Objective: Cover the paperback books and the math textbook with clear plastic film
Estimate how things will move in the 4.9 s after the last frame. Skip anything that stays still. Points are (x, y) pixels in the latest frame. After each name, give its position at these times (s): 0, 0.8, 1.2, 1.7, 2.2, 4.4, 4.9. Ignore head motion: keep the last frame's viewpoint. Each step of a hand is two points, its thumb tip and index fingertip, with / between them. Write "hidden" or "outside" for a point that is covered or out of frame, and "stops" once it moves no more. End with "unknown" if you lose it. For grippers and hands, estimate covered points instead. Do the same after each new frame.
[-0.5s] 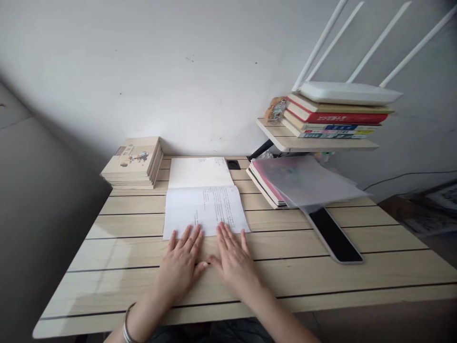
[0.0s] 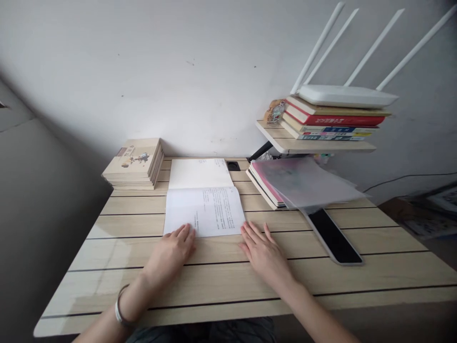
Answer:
blue math textbook with clear cover: (203, 195) (203, 193) (206, 186) (208, 190) (209, 198) (216, 180) (196, 188)
left hand: (190, 243)/(195, 232) (189, 229)/(196, 222) (168, 208)/(171, 206) (164, 163)/(163, 167) (200, 197)/(196, 183) (188, 194)/(194, 190) (182, 184)/(181, 184)
right hand: (241, 243)/(239, 229) (216, 227)/(211, 224) (258, 199)/(249, 199) (231, 156)/(233, 162) (221, 170)/(223, 172) unknown

